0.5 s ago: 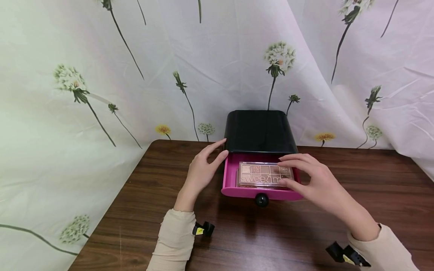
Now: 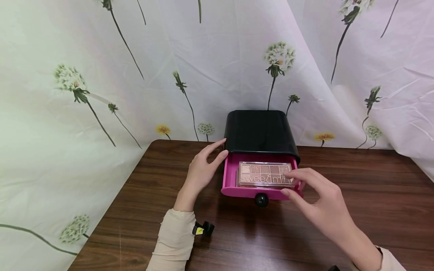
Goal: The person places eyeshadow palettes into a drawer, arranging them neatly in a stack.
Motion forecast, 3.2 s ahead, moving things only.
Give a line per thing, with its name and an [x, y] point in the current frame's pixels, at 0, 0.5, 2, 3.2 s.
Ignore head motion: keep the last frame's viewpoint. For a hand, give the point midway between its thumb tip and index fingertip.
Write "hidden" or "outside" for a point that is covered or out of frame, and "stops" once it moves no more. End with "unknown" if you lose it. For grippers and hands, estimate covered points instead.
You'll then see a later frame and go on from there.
pink drawer with black knob: [262, 188] [262, 188] [262, 182] [262, 165]
right hand: [274, 183] [263, 203] [253, 194] [252, 174]

